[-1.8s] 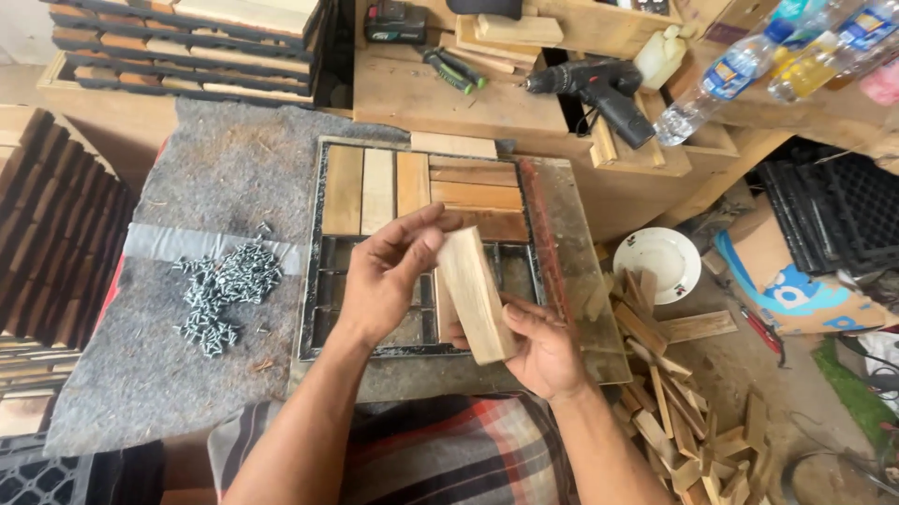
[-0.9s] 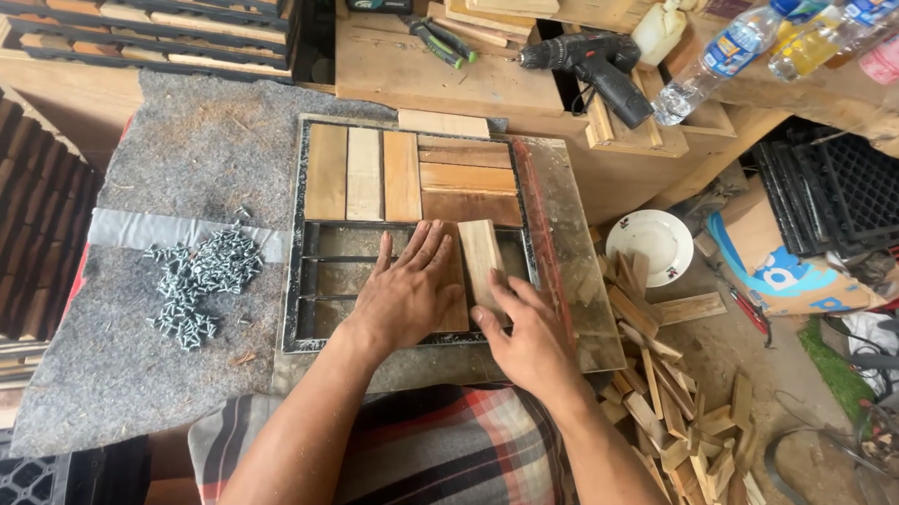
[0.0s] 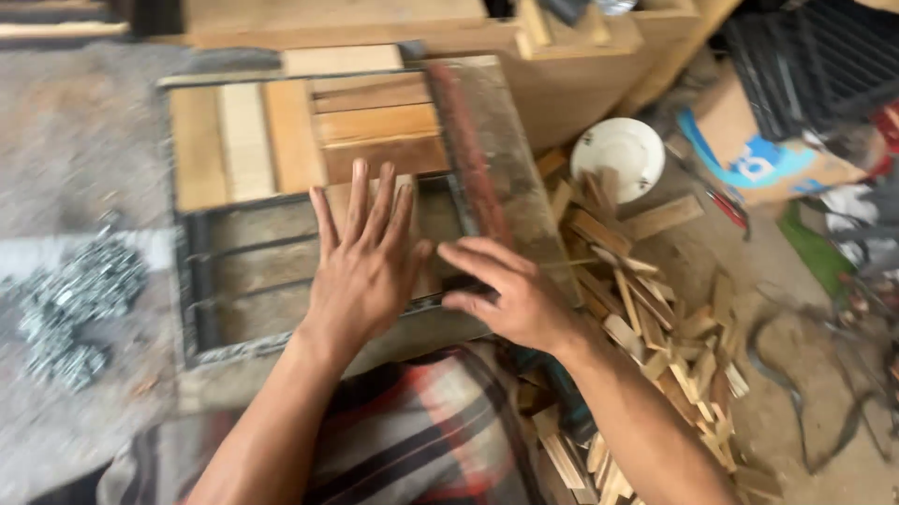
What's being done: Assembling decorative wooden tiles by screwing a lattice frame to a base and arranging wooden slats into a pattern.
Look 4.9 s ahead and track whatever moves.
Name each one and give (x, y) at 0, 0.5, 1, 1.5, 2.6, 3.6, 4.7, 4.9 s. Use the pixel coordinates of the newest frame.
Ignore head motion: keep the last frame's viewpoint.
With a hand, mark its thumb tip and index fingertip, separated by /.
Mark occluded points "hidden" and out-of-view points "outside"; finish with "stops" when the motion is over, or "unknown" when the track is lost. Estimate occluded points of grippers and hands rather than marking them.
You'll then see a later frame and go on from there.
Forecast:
light beige wooden slat: hidden hidden hidden hidden (418, 316) (452, 229) (414, 222) (414, 222)
orange wooden slat: hidden hidden hidden hidden (351, 254) (318, 256) (339, 237) (345, 244)
olive-tan wooden slat: hidden hidden hidden hidden (336, 263) (288, 236) (235, 268) (130, 281)
left hand: (430, 248)/(409, 189) (487, 314)/(439, 211) (485, 298)/(447, 217) (490, 298)/(452, 217) (400, 268)/(435, 266) (330, 205)/(345, 264) (225, 211)/(288, 210) (69, 234)/(130, 225)
right hand: (444, 301)/(434, 248) (600, 314)/(606, 283) (652, 292)/(646, 292) (517, 218)/(549, 191) (469, 319)/(454, 278) (457, 289)/(459, 240) (391, 257)/(372, 220) (420, 243)/(376, 222)

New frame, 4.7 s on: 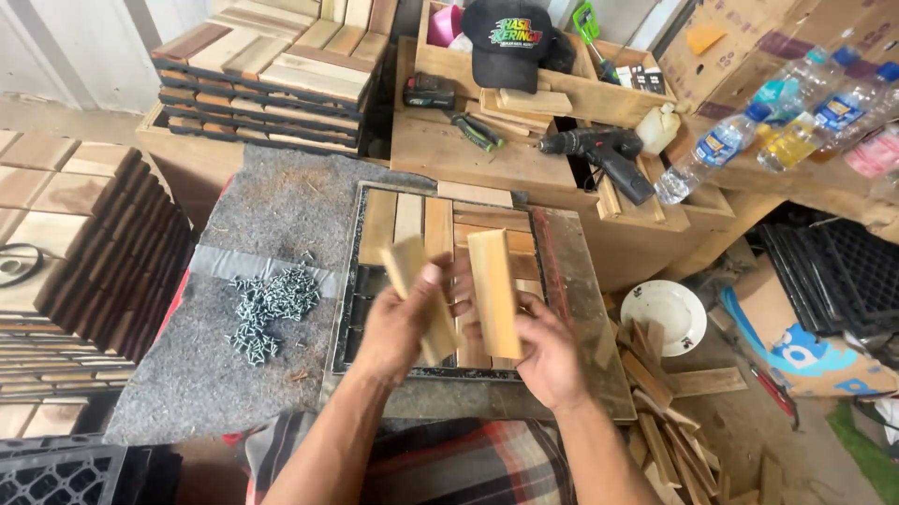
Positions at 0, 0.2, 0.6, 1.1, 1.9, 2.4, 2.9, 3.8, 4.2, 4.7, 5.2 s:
orange wooden slat: (493, 293) (505, 296) (440, 293) (419, 267) (417, 282) (408, 278) stops
olive-tan wooden slat: (419, 297) (343, 291) (337, 296) (310, 276) (371, 271) (378, 270) (429, 328) (396, 321) (398, 307) (405, 310) (395, 309)
left hand: (439, 260)/(454, 272) (334, 253)/(354, 258) (350, 258)/(366, 266) (338, 268)/(330, 268) (375, 302)/(361, 284) (397, 287)/(373, 272) (422, 318)/(428, 323) (365, 329)/(350, 304) (365, 322)/(364, 302) (368, 319)/(367, 301) (344, 356)/(344, 289)
right hand: (510, 320)/(497, 294) (532, 315)/(504, 295) (474, 354)/(464, 322) (438, 296)/(427, 265) (488, 310)/(444, 283) (491, 323)/(451, 288) (478, 301)/(473, 265) (423, 334)/(422, 311) (423, 328)/(430, 313) (449, 327)/(426, 298) (428, 336)/(422, 298)

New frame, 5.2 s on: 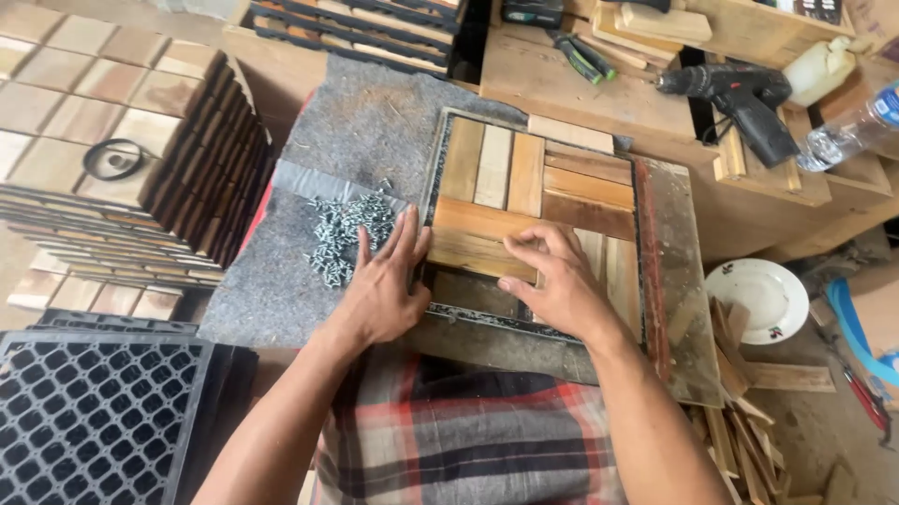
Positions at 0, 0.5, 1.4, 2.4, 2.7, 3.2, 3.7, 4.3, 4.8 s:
olive-tan wooden slat: (475, 254) (472, 255) (466, 252) (469, 295) (507, 293) hidden hidden outside hidden
left hand: (421, 295)/(427, 226) (405, 288)/(429, 244) (411, 286)/(432, 246) (441, 310)/(448, 255) (475, 329)/(482, 275) unknown
right hand: (506, 287)/(505, 246) (486, 282)/(493, 242) (471, 281)/(489, 237) (491, 305)/(479, 283) (518, 310)/(524, 271) (773, 458)/(782, 438) (660, 488)/(663, 477) outside outside

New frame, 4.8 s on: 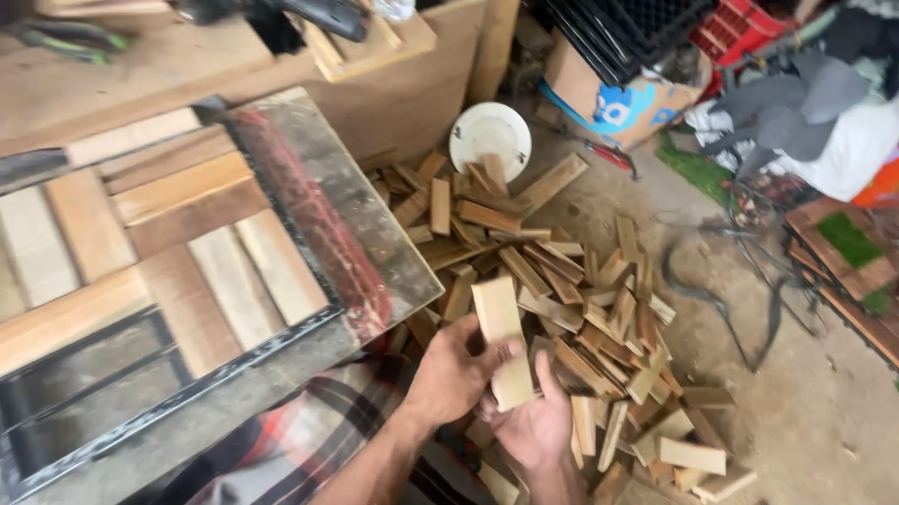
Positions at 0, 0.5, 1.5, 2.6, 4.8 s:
yellowish wooden slat: (503, 342) (263, 348) (90, 360) (121, 340) (575, 348)
left hand: (517, 346)/(508, 333) (138, 407)/(118, 348) outside (62, 417)/outside (509, 413)/(518, 390)
right hand: (537, 352)/(497, 353) (279, 392)/(260, 337) (117, 384)/(86, 345) (149, 364)/(105, 315) (602, 312)/(630, 294)

